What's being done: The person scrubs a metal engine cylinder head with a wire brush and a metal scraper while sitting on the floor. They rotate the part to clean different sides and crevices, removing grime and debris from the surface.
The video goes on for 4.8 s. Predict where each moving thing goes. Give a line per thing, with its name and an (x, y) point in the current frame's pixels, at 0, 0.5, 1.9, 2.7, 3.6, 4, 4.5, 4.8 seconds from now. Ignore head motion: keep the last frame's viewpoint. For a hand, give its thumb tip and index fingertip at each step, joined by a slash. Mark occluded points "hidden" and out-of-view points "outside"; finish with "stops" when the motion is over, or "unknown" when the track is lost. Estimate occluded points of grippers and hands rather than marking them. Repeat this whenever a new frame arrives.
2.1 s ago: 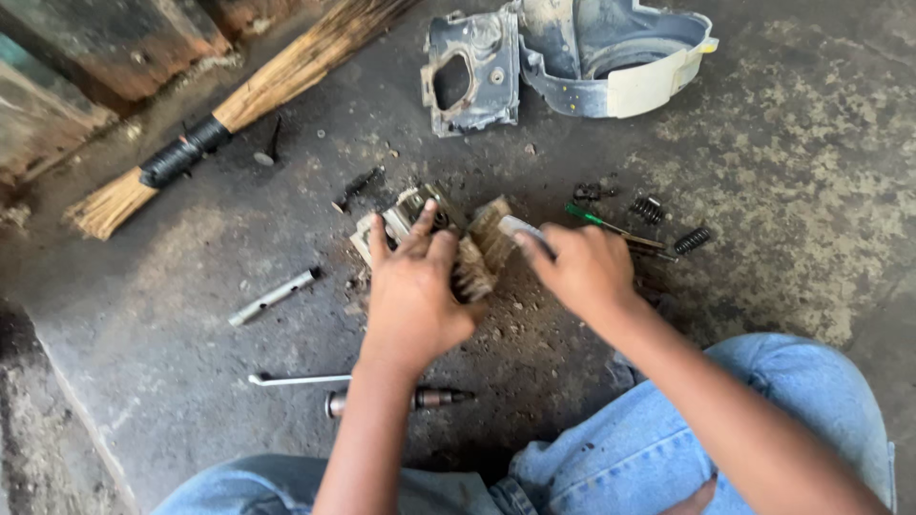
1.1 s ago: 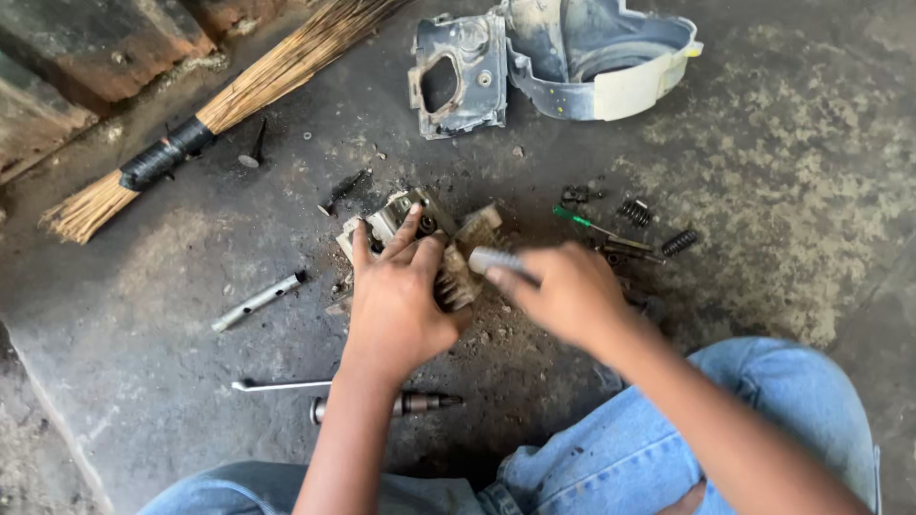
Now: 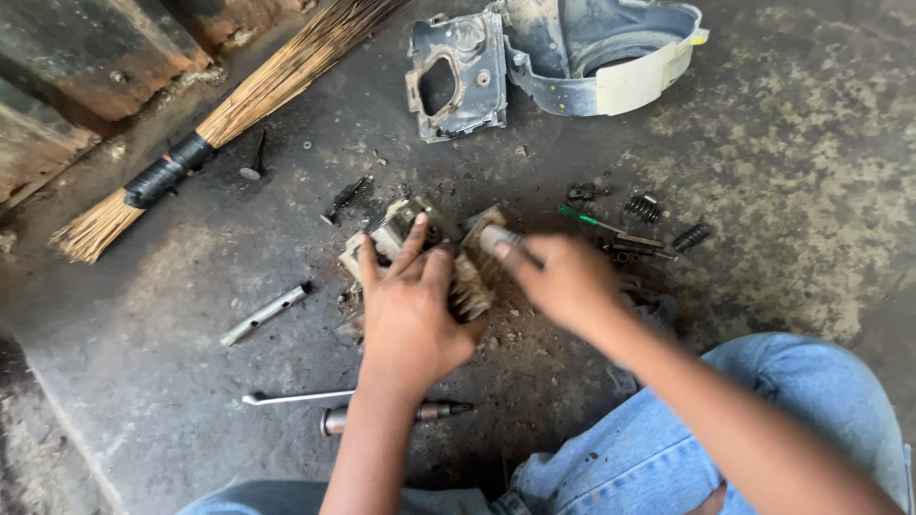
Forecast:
flat metal scraper blade: (512, 246) (513, 248) (494, 245) (528, 236) (517, 235) (518, 235) (502, 267) (502, 261)
left hand: (474, 310)/(447, 255) (479, 313)/(451, 250) (487, 319)/(466, 259) (470, 334)/(442, 269) (458, 326)/(449, 262) (453, 316)/(439, 263) (455, 318)/(435, 255) (456, 313)/(431, 250)
right hand: (502, 254)/(519, 284) (502, 250)/(537, 289) (496, 250)/(522, 276) (543, 233)/(528, 224) (530, 223)/(518, 229) (531, 223)/(521, 225) (509, 257)/(503, 256) (508, 242)/(500, 251)

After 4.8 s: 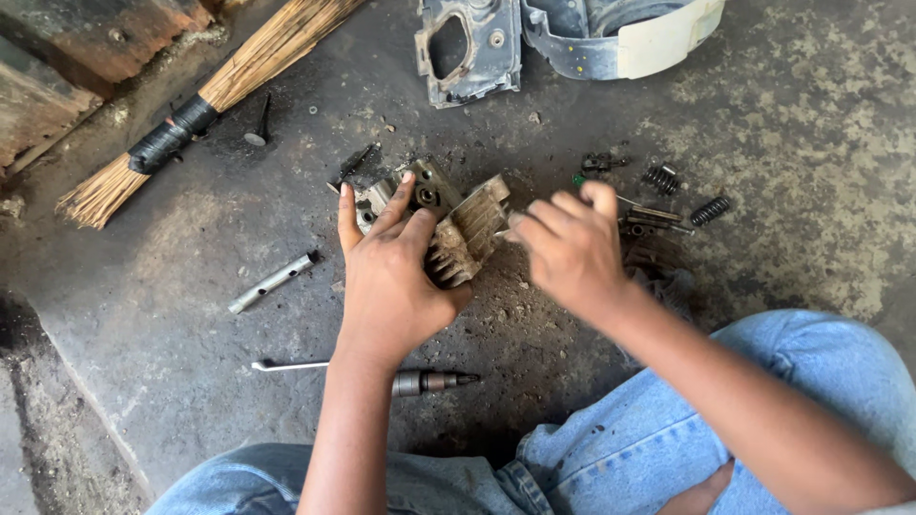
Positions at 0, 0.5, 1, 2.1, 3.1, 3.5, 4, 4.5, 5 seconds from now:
finned metal engine cylinder head: (432, 223) (437, 223) (437, 220) (436, 225) (389, 196) (406, 208) (417, 222) (429, 224) (430, 222)
flat metal scraper blade: (512, 235) (492, 261) (527, 215) (506, 241) hidden hidden (492, 233) (484, 252) (520, 217)
left hand: (462, 286)/(438, 220) (460, 284)/(439, 227) (462, 283)/(433, 228) (484, 276)/(454, 237) (419, 250)/(357, 186) (441, 265)/(393, 225) (454, 289)/(429, 217) (459, 289)/(441, 219) (466, 284)/(447, 223)
right hand: (519, 215)/(510, 224) (511, 253)/(508, 263) (539, 206)/(537, 211) (525, 234)/(519, 237) (551, 288)/(571, 292) (528, 307)/(548, 299) (502, 238)/(503, 230) (508, 231)/(492, 243) (527, 203)/(523, 210)

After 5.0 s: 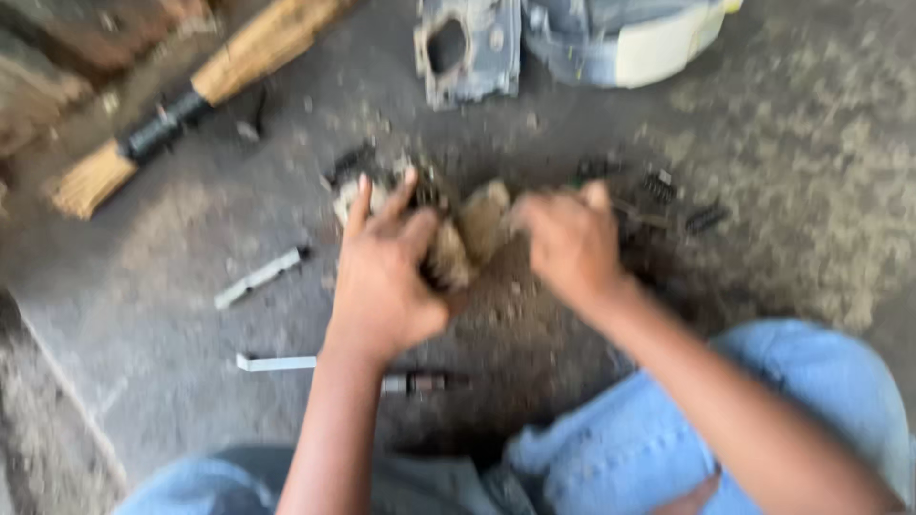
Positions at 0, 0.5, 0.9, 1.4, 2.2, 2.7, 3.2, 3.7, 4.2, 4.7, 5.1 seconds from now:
finned metal engine cylinder head: (425, 219) (430, 222) (408, 229) (407, 231) (418, 225) (413, 220) (414, 215) (420, 213) (436, 218) stops
flat metal scraper blade: (515, 217) (531, 217) (522, 218) (504, 243) (492, 254) (509, 235) (505, 232) (490, 238) (475, 261) (490, 259) (494, 257)
left hand: (460, 283)/(442, 220) (456, 273)/(452, 226) (428, 287)/(435, 225) (426, 286)/(432, 224) (440, 283)/(442, 230) (445, 286)/(436, 232) (444, 277)/(432, 210) (455, 277)/(433, 204) (461, 286)/(456, 221) (459, 286)/(460, 228) (468, 280)/(457, 234)
right hand: (523, 204)/(519, 211) (540, 210)/(536, 212) (526, 211)/(527, 210) (504, 232)/(507, 232) (504, 242)/(506, 247) (505, 219)/(507, 221) (504, 218)/(507, 220) (494, 221)/(492, 226) (474, 248)/(486, 260) (479, 246)/(495, 243) (485, 248)/(498, 256)

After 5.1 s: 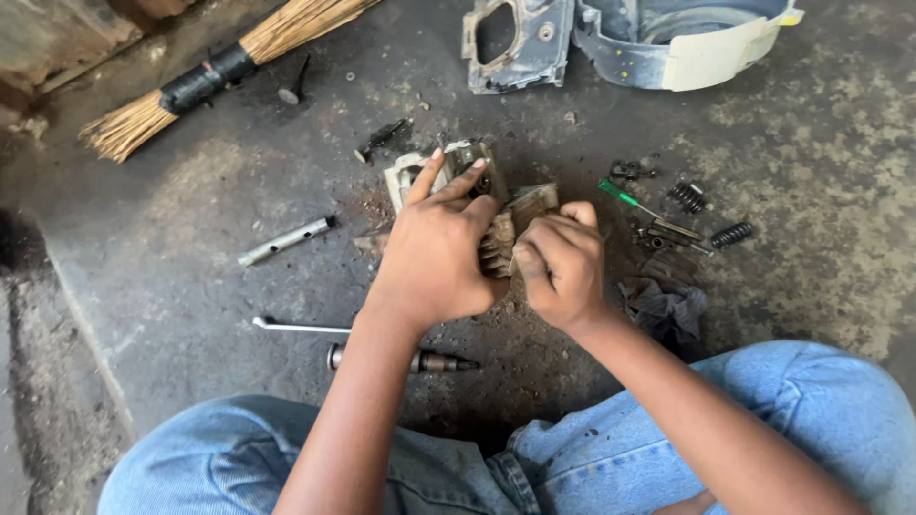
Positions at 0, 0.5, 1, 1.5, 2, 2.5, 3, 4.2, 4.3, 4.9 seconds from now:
finned metal engine cylinder head: (471, 203) (468, 204) (463, 206) (459, 196) (457, 200) (456, 210) (448, 206) (444, 198) (446, 198) (452, 205)
flat metal scraper blade: (521, 250) (527, 252) (513, 256) (521, 239) (521, 238) (619, 256) (563, 203) (684, 206) (672, 210) (631, 214)
left hand: (492, 270)/(486, 223) (492, 275)/(489, 209) (486, 269)/(481, 217) (492, 262)/(477, 205) (482, 263)/(477, 202) (479, 273)/(474, 212) (471, 270)/(455, 210) (473, 272)/(443, 189) (477, 274)/(448, 190) (485, 278)/(474, 200)
right hand: (514, 239)/(524, 250) (525, 239)/(530, 234) (518, 243)/(523, 253) (518, 235)/(522, 224) (528, 228)/(523, 226) (528, 257)/(516, 251) (578, 222)/(558, 196) (596, 188)/(582, 200) (570, 203)/(567, 221) (550, 227)/(560, 212)

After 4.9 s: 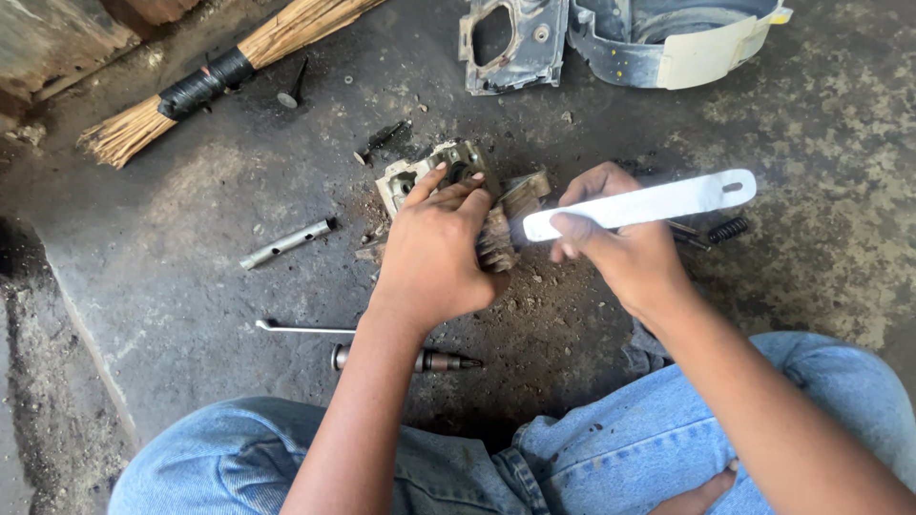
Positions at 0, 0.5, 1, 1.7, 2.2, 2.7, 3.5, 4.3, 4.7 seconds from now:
finned metal engine cylinder head: (462, 200) (463, 200) (469, 207) (460, 203) (465, 204) (463, 233) (457, 201) (454, 206) (425, 192)
flat metal scraper blade: (638, 206) (630, 248) (618, 246) (624, 241) (603, 248) (561, 250) (594, 217) (578, 256) (695, 144)
left hand: (495, 272)/(484, 196) (492, 268)/(481, 197) (496, 277)/(496, 209) (490, 271)/(482, 191) (483, 269)/(484, 202) (488, 290)/(474, 224) (480, 270)/(473, 198) (468, 265)/(475, 199) (438, 260)/(413, 175)
right hand: (559, 221)/(568, 206) (541, 251)/(551, 240) (534, 254)/(541, 245) (537, 248)/(548, 242) (520, 248)/(532, 246) (521, 297)/(525, 291) (516, 232)/(523, 231) (504, 242)/(510, 242) (616, 203)/(616, 199)

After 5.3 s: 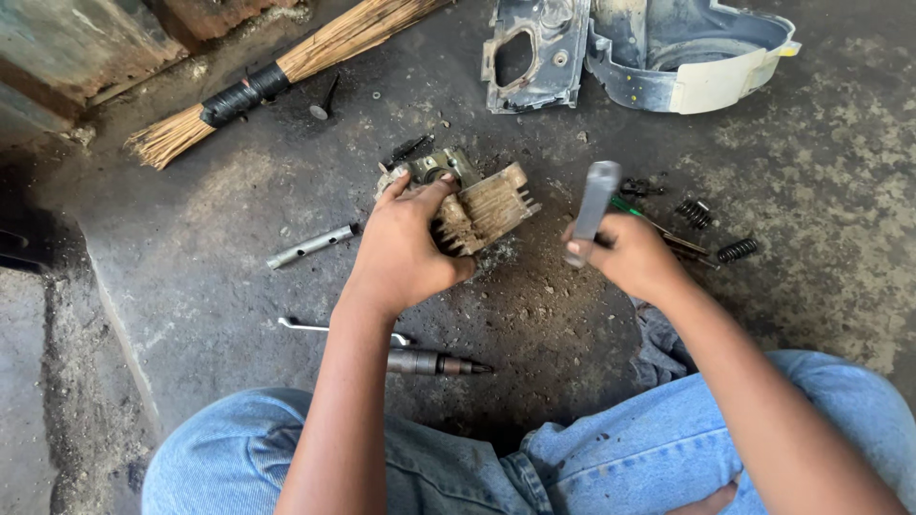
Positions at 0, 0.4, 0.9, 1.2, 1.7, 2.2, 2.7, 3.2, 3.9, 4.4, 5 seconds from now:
flat metal scraper blade: (591, 212) (589, 216) (596, 211) (576, 200) (594, 215) (560, 257) (699, 119) (620, 152) (567, 182) (568, 201) (569, 200)
left hand: (464, 267)/(450, 186) (491, 269)/(485, 199) (497, 265)/(495, 200) (496, 261)/(488, 194) (492, 264)/(483, 197) (491, 256)/(493, 198) (470, 260)/(446, 181) (482, 271)/(466, 192) (481, 263)/(460, 188) (479, 256)/(465, 191) (475, 261)/(461, 189)
right hand: (571, 248)/(566, 237) (520, 237)/(521, 227) (522, 230)/(522, 226) (526, 244)/(522, 244) (525, 231)/(524, 226) (517, 241)/(522, 238) (619, 178)/(617, 154) (602, 161)/(583, 175) (601, 139)/(586, 203) (569, 163)/(553, 214) (526, 187)/(540, 229)

